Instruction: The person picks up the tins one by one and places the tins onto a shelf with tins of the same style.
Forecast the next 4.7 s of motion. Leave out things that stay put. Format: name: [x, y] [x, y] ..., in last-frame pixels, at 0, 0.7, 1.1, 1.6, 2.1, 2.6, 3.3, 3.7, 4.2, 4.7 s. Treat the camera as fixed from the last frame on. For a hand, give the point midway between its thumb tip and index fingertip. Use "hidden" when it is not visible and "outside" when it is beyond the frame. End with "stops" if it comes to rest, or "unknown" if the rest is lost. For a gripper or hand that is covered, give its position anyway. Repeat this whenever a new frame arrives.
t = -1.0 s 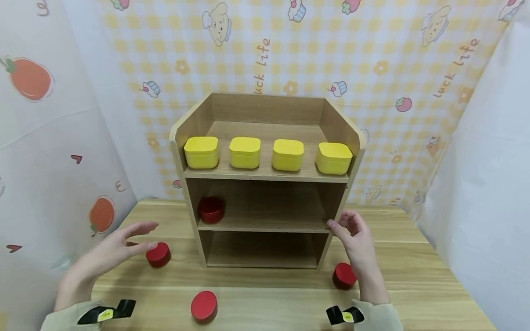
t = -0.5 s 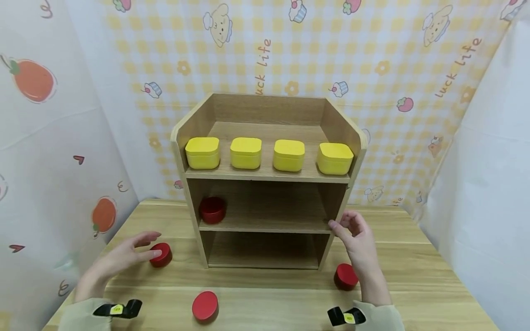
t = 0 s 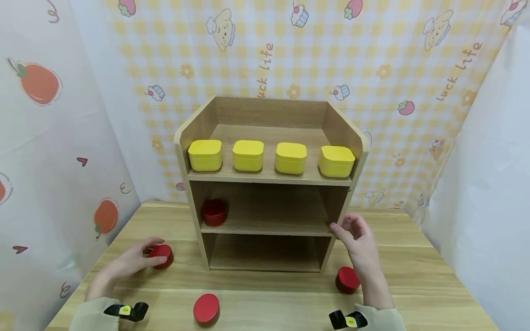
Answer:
round red tin: [161, 257] [161, 255] [166, 253] [169, 248] [173, 249] [179, 255] [210, 243] [235, 222] [245, 206] [248, 209]
left hand: [160, 252] [162, 257] [168, 256] [172, 252] [176, 253] [183, 262] [216, 249] [239, 226] [249, 210] [250, 212]

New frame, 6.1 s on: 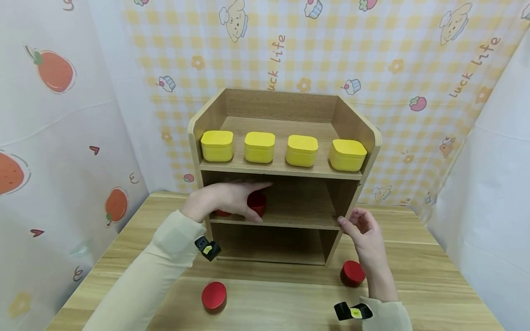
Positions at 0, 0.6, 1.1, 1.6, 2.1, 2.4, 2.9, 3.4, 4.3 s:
round red tin: [214, 297] [214, 297] [214, 297] [214, 297] [214, 297] [214, 297] [216, 296] [216, 295] [237, 274]
left hand: [265, 202] [255, 216] [217, 248] [202, 283] [209, 294] [210, 297] [214, 302] [216, 302] [236, 279]

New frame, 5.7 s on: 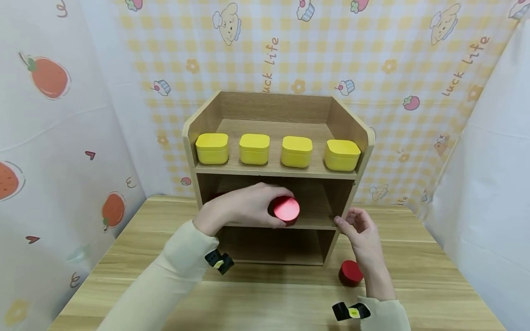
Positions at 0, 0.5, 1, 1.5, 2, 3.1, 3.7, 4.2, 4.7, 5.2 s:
left hand: [287, 214] [286, 202] [285, 204] [284, 206] [287, 204] [307, 230] [229, 206] [198, 212] [202, 216] [202, 217]

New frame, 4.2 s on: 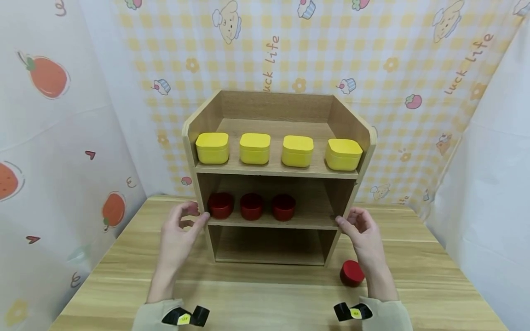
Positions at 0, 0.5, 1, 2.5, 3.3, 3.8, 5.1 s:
round red tin: [352, 274] [352, 274] [352, 274] [352, 274] [351, 274] [348, 270] [327, 224]
right hand: [340, 217] [340, 217] [341, 219] [349, 268] [345, 277] [342, 271] [320, 224]

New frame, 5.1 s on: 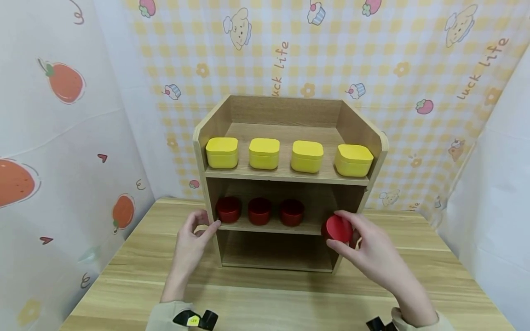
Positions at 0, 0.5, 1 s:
round red tin: [337, 230] [326, 216] [324, 215]
right hand: [329, 230] [322, 214] [321, 210]

